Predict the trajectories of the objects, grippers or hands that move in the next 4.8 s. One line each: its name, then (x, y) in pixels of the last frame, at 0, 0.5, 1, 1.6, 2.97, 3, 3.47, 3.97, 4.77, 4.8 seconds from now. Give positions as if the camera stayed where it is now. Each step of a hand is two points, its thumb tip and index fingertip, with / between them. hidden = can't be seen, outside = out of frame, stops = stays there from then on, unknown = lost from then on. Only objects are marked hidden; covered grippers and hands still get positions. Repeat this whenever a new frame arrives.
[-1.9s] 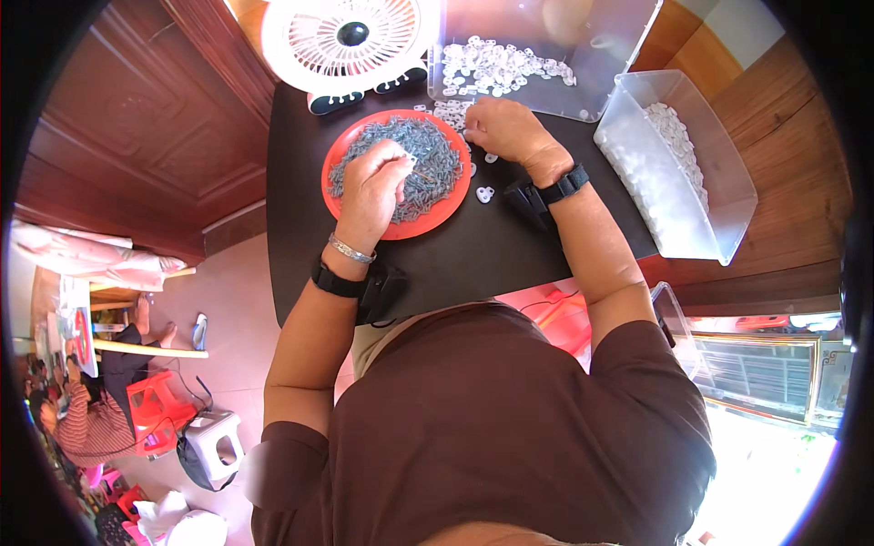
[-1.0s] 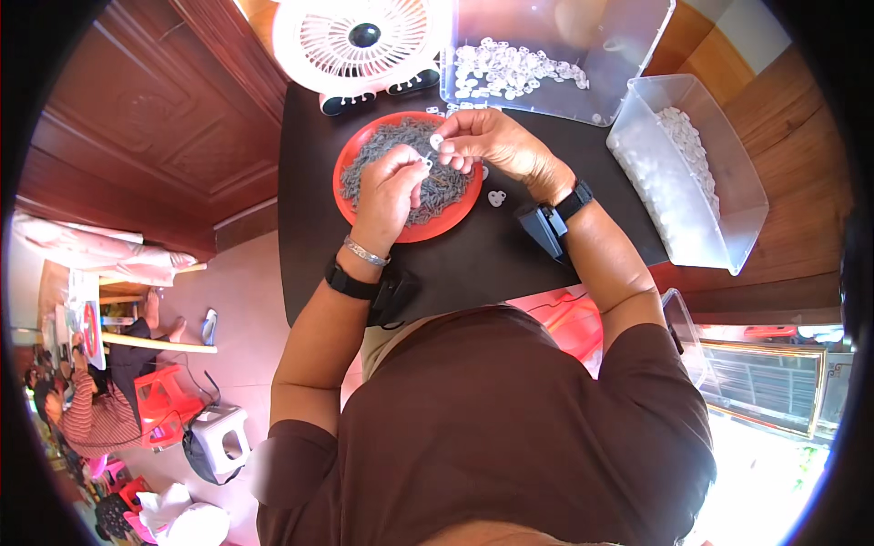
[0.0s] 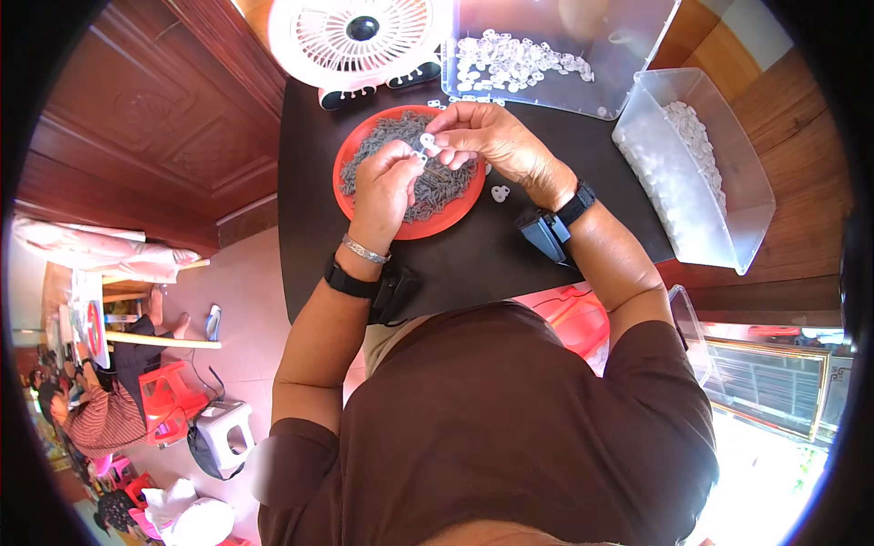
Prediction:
white oval plastic cord-lock shell: (427, 141) (428, 142) (428, 143) (426, 147) (422, 144) (421, 145) (423, 155) (426, 154) (426, 165) (427, 165)
right hand: (440, 138)/(431, 133) (441, 146)/(432, 137) (441, 146)/(431, 139) (437, 150)/(430, 144) (431, 167)/(419, 144) (430, 170)/(418, 143) (425, 176)/(418, 153) (421, 174)/(416, 145) (419, 187)/(415, 155) (419, 187)/(415, 156)

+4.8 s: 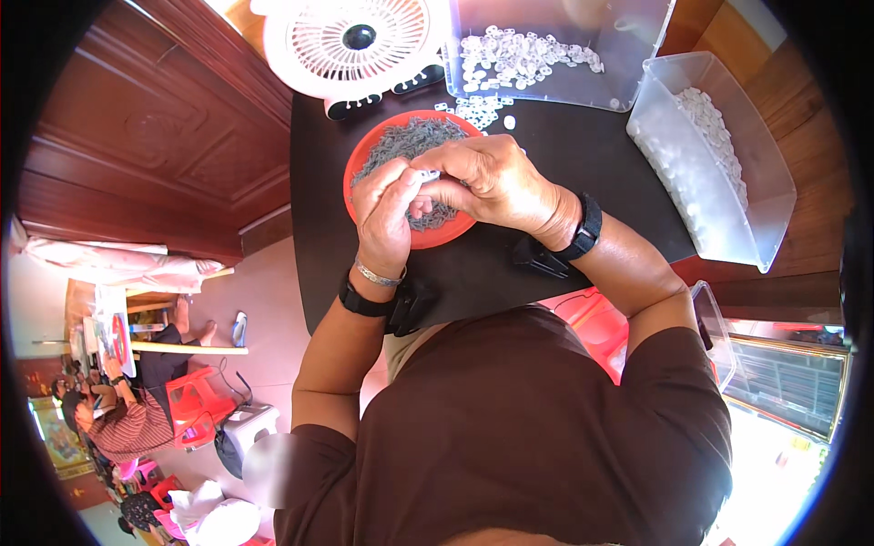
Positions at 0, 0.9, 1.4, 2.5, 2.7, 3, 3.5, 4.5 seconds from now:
white oval plastic cord-lock shell: (432, 175) (426, 171) (432, 177) (417, 158) (421, 159) (423, 155) (422, 162) (416, 158)
left hand: (411, 168)/(427, 182) (403, 168)/(421, 181) (408, 171)/(423, 191) (398, 161)/(415, 170) (404, 163)/(410, 174) (415, 162)/(410, 167) (419, 173)/(417, 183) (408, 157)/(426, 164)
right hand: (425, 198)/(418, 167) (423, 193)/(424, 169) (428, 197)/(436, 181) (424, 177)/(413, 163) (428, 177)/(418, 164) (435, 169)/(426, 162) (436, 164)/(433, 179) (426, 178)/(433, 152)

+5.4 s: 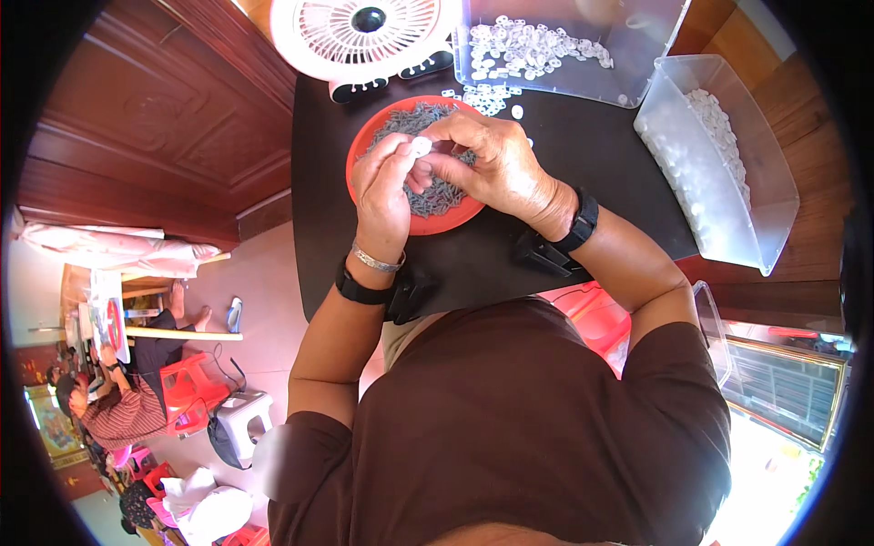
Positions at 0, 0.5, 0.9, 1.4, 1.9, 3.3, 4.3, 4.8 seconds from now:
left hand: (406, 142)/(427, 148) (407, 145)/(425, 160) (414, 147)/(429, 166) (412, 144)/(428, 160) (412, 143)/(429, 157) (421, 142)/(432, 159) (413, 127)/(424, 142) (404, 126)/(413, 141)
right hand: (433, 166)/(427, 137) (428, 176)/(428, 151) (428, 180)/(437, 161) (427, 177)/(437, 152) (428, 174)/(433, 151) (437, 165)/(438, 149) (690, 325)/(683, 327) (686, 311)/(686, 313)

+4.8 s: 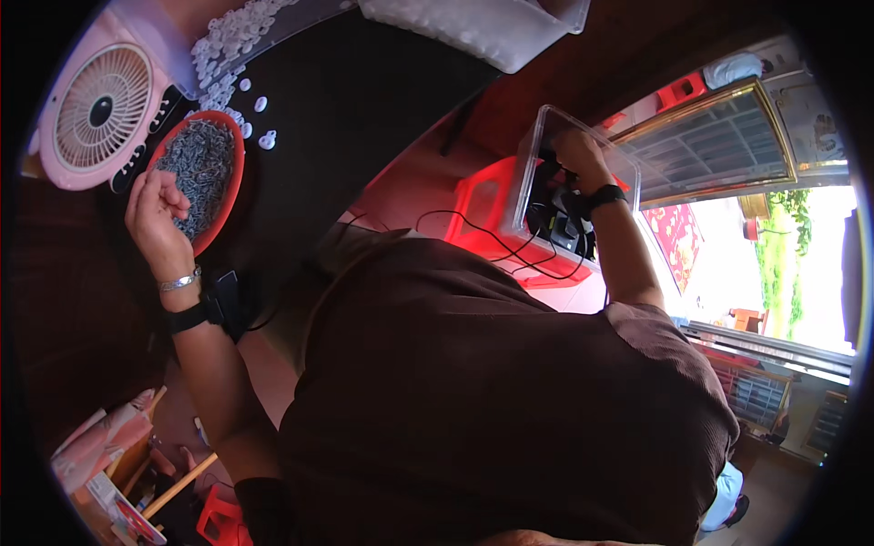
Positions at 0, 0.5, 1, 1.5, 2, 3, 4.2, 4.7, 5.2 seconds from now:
small white plastic piece with holes: (268, 139) (268, 139) (268, 139) (261, 144) (252, 117) (160, 171) hidden (160, 174) (149, 179)
left hand: (153, 170)/(168, 176) (170, 161)/(182, 170) (167, 160)/(183, 170) (172, 164)/(188, 176) (175, 162)/(187, 175) (156, 171)/(174, 171) (152, 177)/(160, 182) (170, 170)/(178, 179) (155, 180)/(167, 184)
right hand: (557, 146)/(559, 149) (404, 145)/(404, 143) (266, 97)/(263, 86) (285, 138)/(284, 127) (271, 111)/(270, 106) (179, 160)/(176, 157) (217, 186)/(213, 182) (185, 175)/(171, 163) (204, 183)/(195, 175)

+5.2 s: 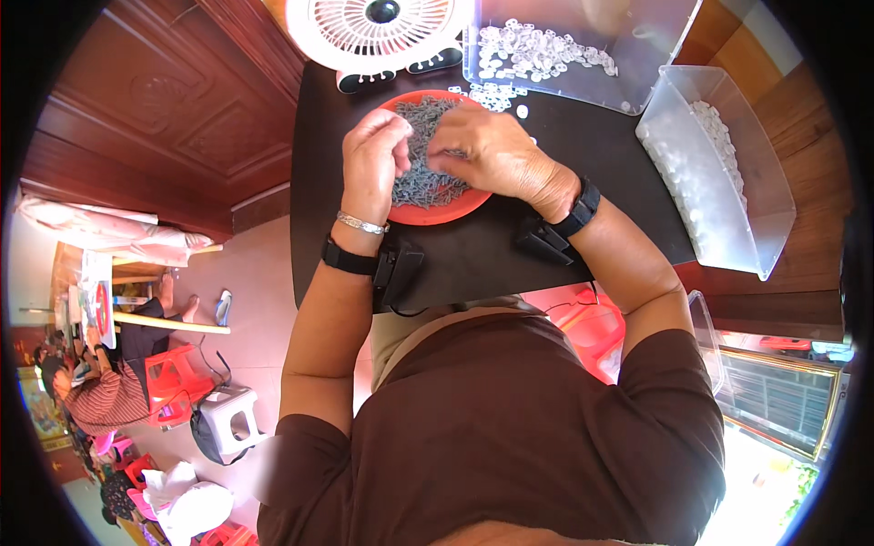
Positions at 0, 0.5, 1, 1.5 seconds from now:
small white plastic piece with holes: (412, 125) (400, 120) (429, 131) (438, 138)
left hand: (401, 122)/(410, 135) (394, 115)/(402, 130) (425, 131)/(426, 145) (434, 137)/(435, 151)
right hand: (443, 165)/(439, 151) (437, 177)/(437, 173) (446, 123)/(439, 130) (448, 130)/(448, 139)

